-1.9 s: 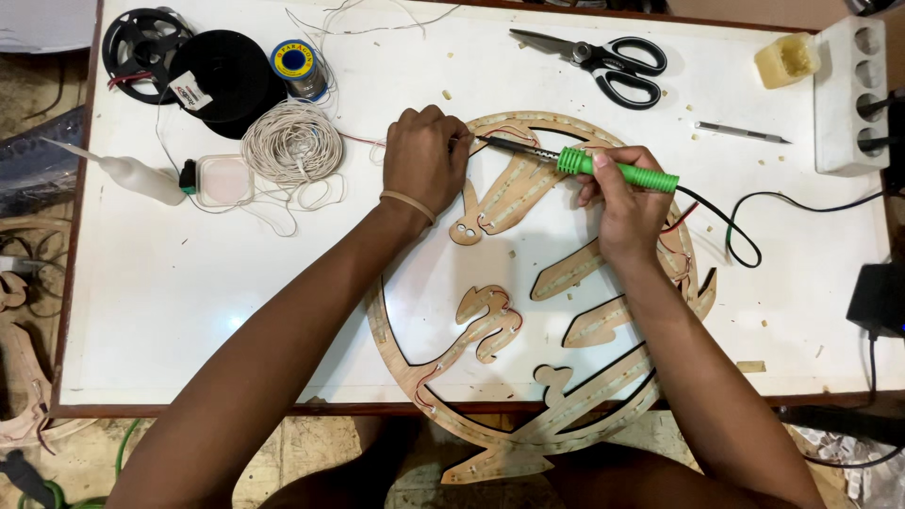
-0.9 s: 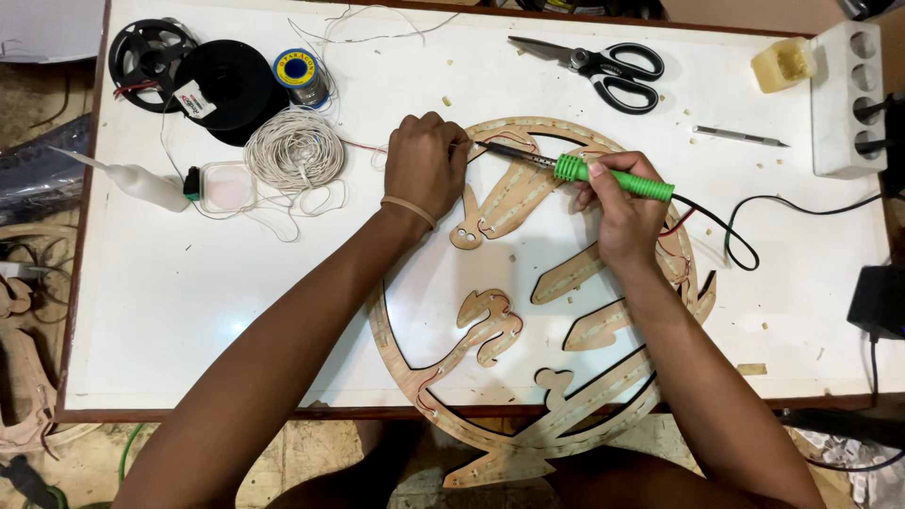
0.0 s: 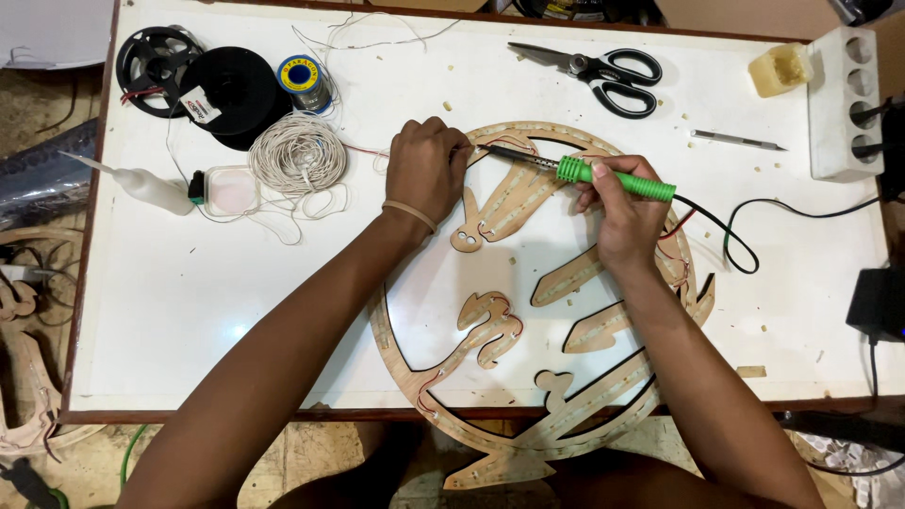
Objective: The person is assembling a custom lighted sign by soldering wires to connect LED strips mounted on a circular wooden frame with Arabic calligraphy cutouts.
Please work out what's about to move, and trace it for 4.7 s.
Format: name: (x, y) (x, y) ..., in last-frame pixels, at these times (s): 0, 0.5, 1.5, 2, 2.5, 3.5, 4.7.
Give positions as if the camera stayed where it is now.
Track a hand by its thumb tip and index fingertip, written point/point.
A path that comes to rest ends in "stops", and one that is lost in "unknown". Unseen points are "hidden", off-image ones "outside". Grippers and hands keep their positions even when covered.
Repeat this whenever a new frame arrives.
green-handled soldering iron: (583, 173) (580, 173) (583, 172) (595, 165) (761, 137) (799, 196) (740, 169)
left hand: (463, 150)/(463, 151) (464, 151)/(464, 152) (461, 149)/(463, 151) (459, 152)/(457, 127) (470, 201)/(461, 157) (489, 220)/(402, 143) (484, 211)/(369, 163)
right hand: (596, 165)/(593, 169) (591, 167)/(591, 171) (596, 165)/(595, 167) (610, 160)/(608, 162) (798, 124)/(767, 142) (843, 212)/(799, 217) (767, 198)/(722, 182)

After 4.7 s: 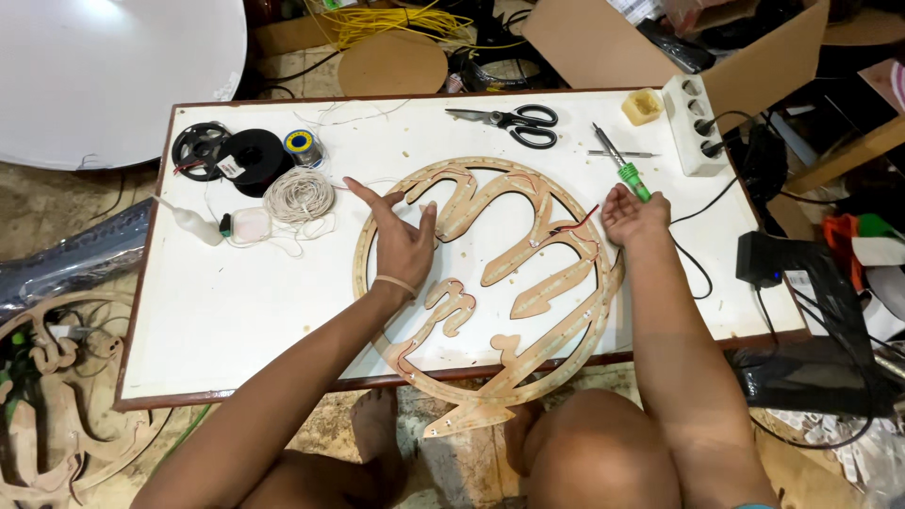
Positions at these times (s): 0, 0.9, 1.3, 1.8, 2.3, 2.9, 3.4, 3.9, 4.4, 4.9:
black-handled scissors: (506, 120) (506, 120) (506, 120) (502, 118) (498, 162) (491, 185) (483, 179) (477, 174) (497, 121) (495, 117)
left hand: (429, 208)/(347, 183) (417, 212)/(417, 201) (416, 190)/(414, 184) (414, 185)/(411, 186) (420, 181)/(416, 181) (417, 176)/(417, 176) (419, 174)/(418, 175) (416, 175)/(417, 175) (406, 181)/(412, 180) (411, 173)/(406, 180)
right hand: (656, 195)/(622, 189) (521, 208)/(519, 200) (536, 159)/(535, 146) (526, 144)/(529, 124) (523, 188)/(529, 170) (516, 203)/(524, 181) (512, 196)/(515, 173) (511, 178)/(513, 168) (521, 136)/(529, 125) (519, 138)/(518, 110)

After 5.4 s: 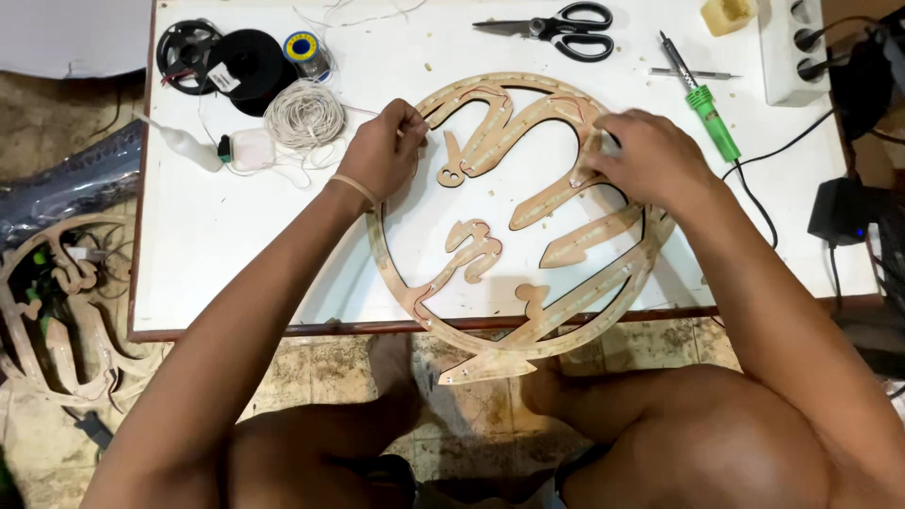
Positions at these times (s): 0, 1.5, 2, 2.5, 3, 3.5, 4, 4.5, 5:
circular wooden calligraphy frame with LED strips: (513, 215) (513, 215) (513, 215) (513, 215) (510, 213) (507, 214) (505, 212) (504, 211) (491, 161)
short piece of thin white wire: hidden (414, 137) (447, 166) hidden hidden hidden hidden hidden hidden
left hand: (416, 130)/(413, 132) (422, 134)/(416, 142) (447, 138)/(441, 146) (439, 168)/(437, 166) (451, 183)/(451, 182) (453, 183)/(451, 181) (453, 176)/(451, 173) (452, 174)/(448, 172) (430, 148)/(422, 147)
right hand: (591, 159)/(592, 127) (619, 122)/(628, 103) (587, 141)/(595, 132) (617, 183)/(659, 161) (624, 164)/(651, 149) (617, 166)/(639, 143) (605, 160)/(637, 144) (620, 152)/(640, 157) (616, 139)/(630, 150)

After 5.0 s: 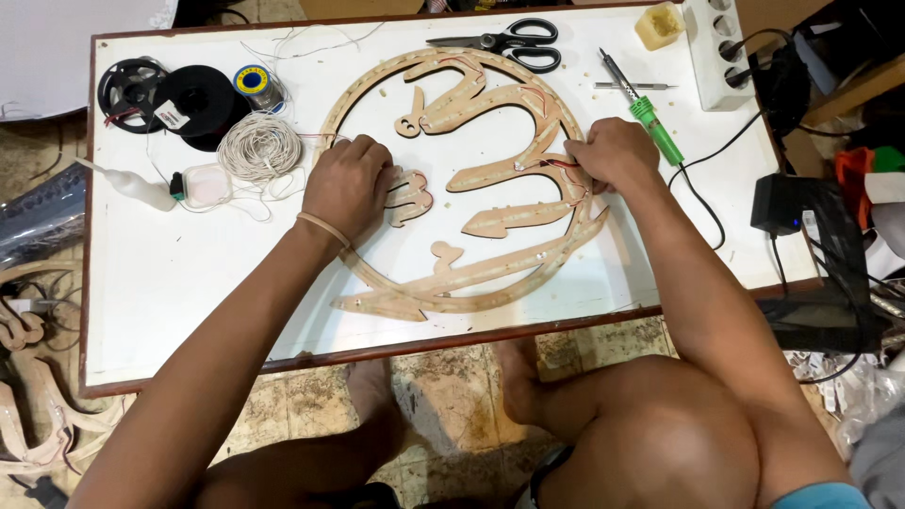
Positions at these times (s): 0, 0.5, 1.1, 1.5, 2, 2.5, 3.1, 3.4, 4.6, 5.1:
circular wooden calligraphy frame with LED strips: (452, 178) (425, 153) stops
short piece of thin white wire: hidden hidden hidden (423, 207) (432, 214) (373, 159) (420, 169) (507, 217) (524, 230) (511, 242)
left hand: (391, 170)/(384, 169) (352, 155)/(343, 155) (386, 180)/(381, 175) (419, 212)/(415, 203) (427, 225)/(428, 212) (369, 161)/(369, 157) (413, 183)/(411, 178) (485, 215)/(483, 210) (500, 263)/(507, 217) (490, 270)/(491, 230)
right hand: (570, 150)/(584, 159) (548, 152)/(563, 166) (550, 160)/(545, 143) (512, 172)/(514, 152) (530, 184)/(530, 177) (544, 210)/(550, 202) (528, 235)/(531, 219) (534, 230)/(534, 214) (551, 214)/(550, 204) (538, 230)/(536, 220)

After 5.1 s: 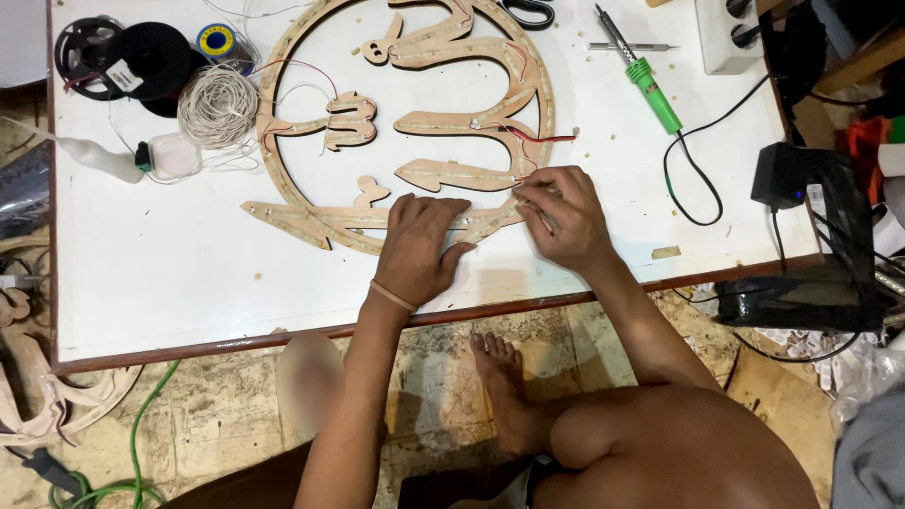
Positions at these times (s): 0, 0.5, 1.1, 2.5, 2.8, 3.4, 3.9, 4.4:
short piece of thin white wire: (489, 216) (475, 226) (462, 229) stops
left hand: (468, 245)/(469, 204) (449, 254)/(444, 220) (439, 245)/(437, 242) (434, 248)/(434, 240) (436, 248)/(436, 240) stops
right hand: (517, 203)/(515, 193) (507, 221)/(506, 208) (493, 228)/(494, 225) (496, 217)/(491, 210) (488, 229)/(489, 226) stops

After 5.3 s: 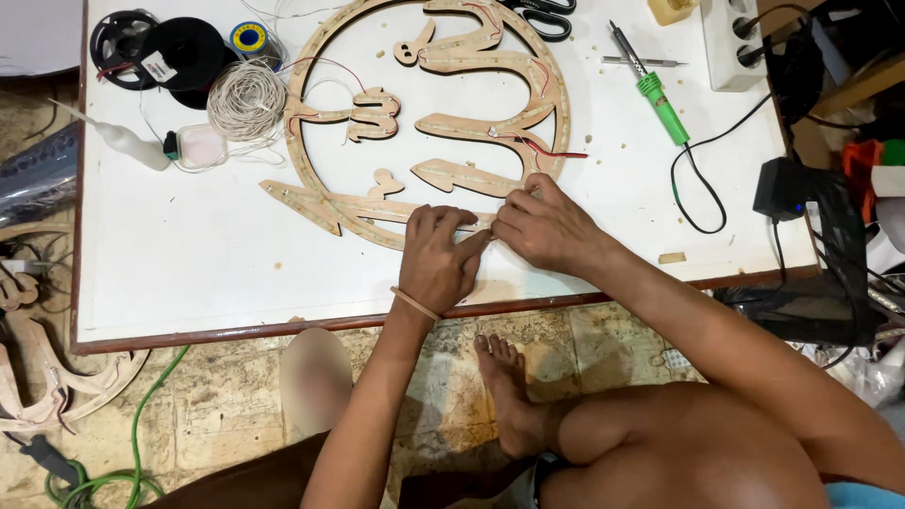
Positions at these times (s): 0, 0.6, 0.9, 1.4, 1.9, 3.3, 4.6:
short piece of thin white wire: (488, 230) (493, 234) (498, 233) (498, 230) (492, 229) (494, 233) (491, 194)
left hand: (480, 243)/(491, 236) (477, 245)/(491, 234) (478, 245)/(491, 233) (486, 237)/(489, 233) (496, 230)/(496, 224) (488, 229)/(485, 230) (492, 191)/(486, 192)
right hand: (496, 228)/(508, 230) (497, 227)/(503, 226) (502, 229)/(504, 224) (507, 226)/(507, 223) (509, 229)/(507, 223) (509, 229)/(508, 224) (630, 174)/(629, 166)

